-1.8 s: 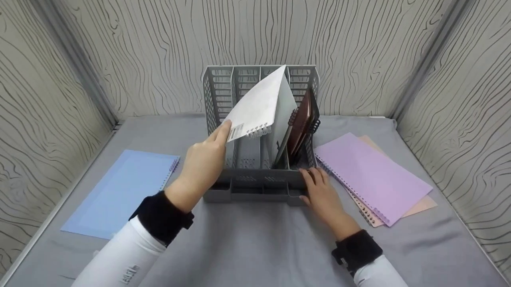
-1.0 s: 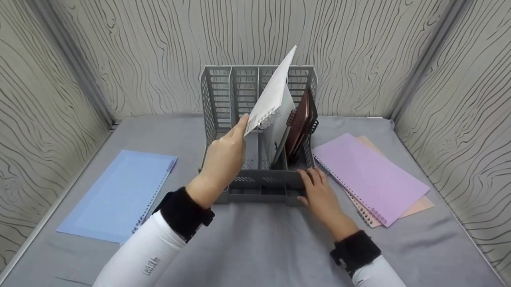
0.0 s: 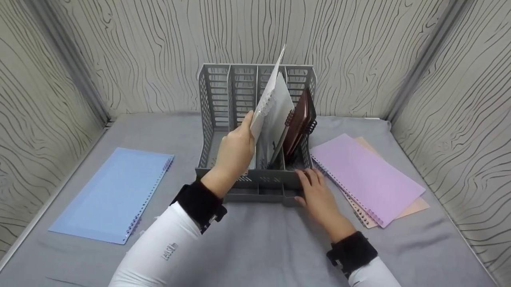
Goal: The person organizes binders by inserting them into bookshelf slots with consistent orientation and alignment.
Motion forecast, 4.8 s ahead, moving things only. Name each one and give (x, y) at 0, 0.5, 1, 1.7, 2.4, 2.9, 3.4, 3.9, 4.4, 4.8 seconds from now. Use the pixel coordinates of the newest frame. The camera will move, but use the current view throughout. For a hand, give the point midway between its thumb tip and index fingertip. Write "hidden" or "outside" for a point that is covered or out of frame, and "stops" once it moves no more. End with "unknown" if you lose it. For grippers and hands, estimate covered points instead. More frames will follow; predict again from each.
white ring binder: (267, 97) (272, 95) (277, 91) (274, 102) (277, 107) (279, 109) (279, 110) (277, 119) stops
left hand: (257, 128) (266, 121) (271, 122) (273, 134) (274, 139) (276, 140) (279, 144) (267, 147) (214, 147) (183, 157)

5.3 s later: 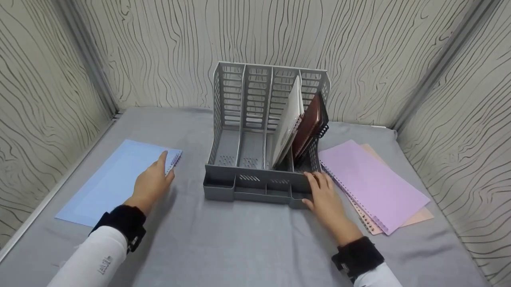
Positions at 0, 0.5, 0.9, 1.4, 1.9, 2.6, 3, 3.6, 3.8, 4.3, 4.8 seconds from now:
blue ring binder: (120, 183) (120, 183) (120, 183) (120, 183) (120, 181) (120, 181) (119, 179) (118, 161) (120, 150) (129, 129) (143, 113)
left hand: (175, 168) (166, 184) (161, 191) (158, 191) (160, 192) (158, 189) (154, 180) (141, 164) (137, 159) (134, 150) (140, 143)

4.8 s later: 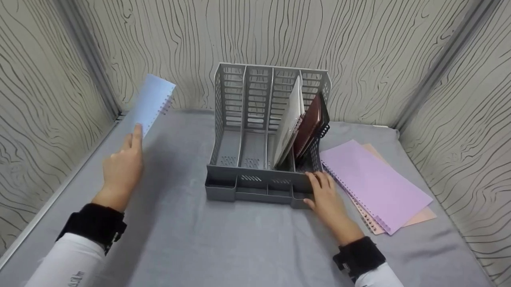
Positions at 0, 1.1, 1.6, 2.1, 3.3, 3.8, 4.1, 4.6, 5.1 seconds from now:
blue ring binder: (145, 114) (192, 83) (221, 72) (249, 73) (268, 81) (270, 81) (272, 89) (271, 98) (270, 102)
left hand: (142, 143) (177, 130) (203, 126) (232, 120) (256, 123) (259, 123) (260, 129) (263, 135) (265, 138)

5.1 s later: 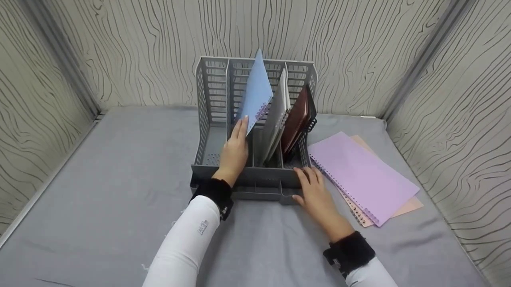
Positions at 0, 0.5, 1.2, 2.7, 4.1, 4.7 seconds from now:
blue ring binder: (255, 97) (253, 101) (251, 103) (251, 114) stops
left hand: (252, 135) (252, 136) (253, 138) (213, 172) (211, 178) (211, 178)

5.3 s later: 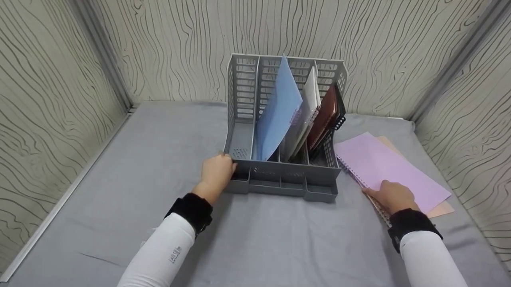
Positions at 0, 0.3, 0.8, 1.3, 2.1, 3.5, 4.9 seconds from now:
purple ring binder: (391, 173) (391, 173) (392, 173) (396, 158) (388, 125) (374, 122) (316, 129)
right hand: (380, 199) (380, 199) (385, 192) (405, 181) (405, 170) (389, 165) (333, 184)

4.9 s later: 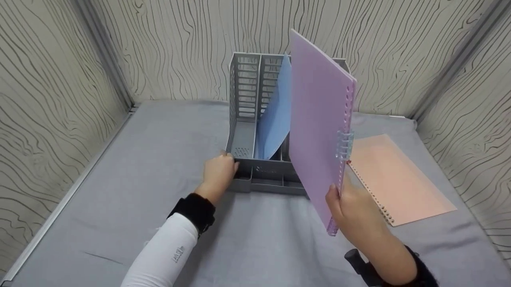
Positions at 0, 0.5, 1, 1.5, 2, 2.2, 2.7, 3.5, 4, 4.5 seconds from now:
purple ring binder: (319, 128) (293, 115) (268, 95) (258, 83) (255, 82) (254, 83) (255, 87) (256, 92) (255, 94) (256, 97)
right hand: (336, 182) (310, 164) (285, 138) (268, 121) (262, 123) (262, 121) (261, 124) (261, 135) (260, 135) (256, 142)

